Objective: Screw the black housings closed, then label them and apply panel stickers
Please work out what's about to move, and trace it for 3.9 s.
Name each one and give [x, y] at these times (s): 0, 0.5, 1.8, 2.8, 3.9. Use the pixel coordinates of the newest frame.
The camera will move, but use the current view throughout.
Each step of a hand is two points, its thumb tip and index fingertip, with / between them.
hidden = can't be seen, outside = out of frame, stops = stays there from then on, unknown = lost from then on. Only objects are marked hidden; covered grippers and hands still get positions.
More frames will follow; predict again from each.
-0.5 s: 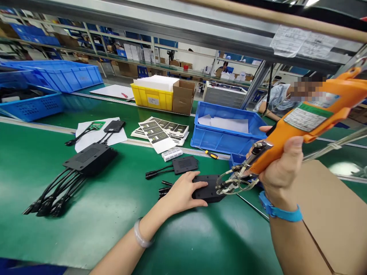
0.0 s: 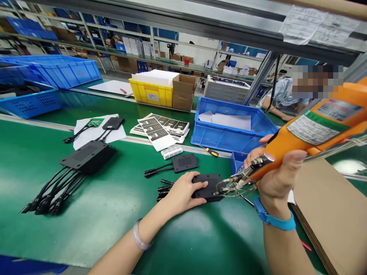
orange electric screwdriver: [307, 134] [323, 100] [289, 94] hidden [294, 123]
right hand: [301, 152]/[262, 143] outside/[305, 83] [288, 102]/[253, 100] unknown

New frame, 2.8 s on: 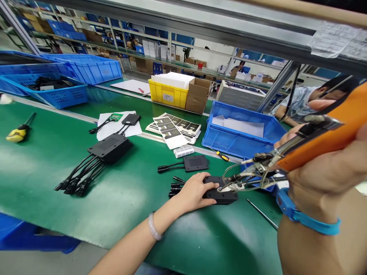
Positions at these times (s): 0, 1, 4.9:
orange electric screwdriver: hidden [327, 133] [317, 146]
black housing with cables: [220, 188] [220, 188] [197, 160]

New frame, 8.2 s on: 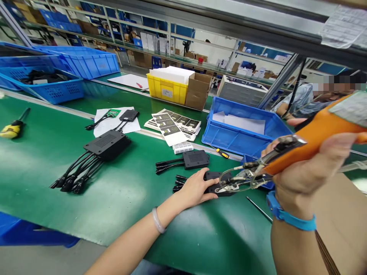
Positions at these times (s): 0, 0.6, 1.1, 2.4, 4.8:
orange electric screwdriver: [321, 134] [298, 146] [303, 109] [314, 127] [314, 144]
black housing with cables: [219, 183] [219, 184] [219, 184] [219, 183] [196, 156]
right hand: [359, 135]/[297, 131] [294, 159]/[264, 148] [315, 110]/[269, 105] outside/[305, 106] [273, 152]/[276, 147]

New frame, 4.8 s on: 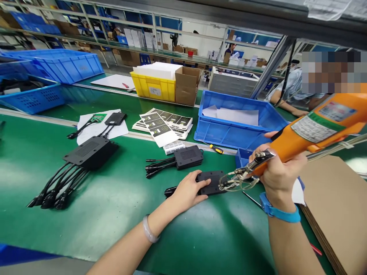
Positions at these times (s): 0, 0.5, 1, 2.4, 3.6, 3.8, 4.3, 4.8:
orange electric screwdriver: [304, 134] [300, 140] [327, 109] [283, 108] [305, 124] [283, 131] [276, 147] [277, 109]
right hand: [262, 146]/[266, 140] [255, 152]/[259, 149] outside/[325, 93] [297, 110]/[253, 111] [344, 121]/[286, 114] [284, 140]/[253, 139] [268, 163]/[245, 152] [289, 110]/[245, 108]

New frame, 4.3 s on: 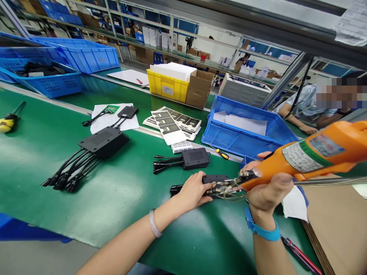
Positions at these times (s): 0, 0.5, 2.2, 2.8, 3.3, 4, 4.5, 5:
orange electric screwdriver: [295, 159] [302, 122] [295, 143] [277, 150] [292, 150] [309, 151] [305, 160] [339, 135]
black housing with cables: [216, 185] [218, 187] [216, 186] [213, 177] [210, 169] [196, 154] stops
right hand: [286, 173]/[260, 159] [315, 126]/[267, 118] [302, 148]/[265, 142] [236, 156]/[239, 159] unknown

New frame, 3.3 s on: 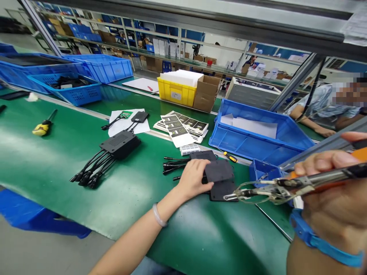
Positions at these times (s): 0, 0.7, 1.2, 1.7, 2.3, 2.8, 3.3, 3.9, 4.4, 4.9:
orange electric screwdriver: [301, 152] [320, 152] [316, 162] [349, 136] [294, 140] [287, 137] [281, 134] [297, 147] [305, 148] [291, 162]
black housing with cables: [218, 171] [204, 155] stops
left hand: [210, 182]/[210, 164] [217, 204]/[220, 189] [215, 204]/[220, 189] [213, 203]/[219, 189] [213, 203]/[219, 190] [215, 203]/[220, 189] [215, 203]/[221, 188] [215, 203]/[221, 188] stops

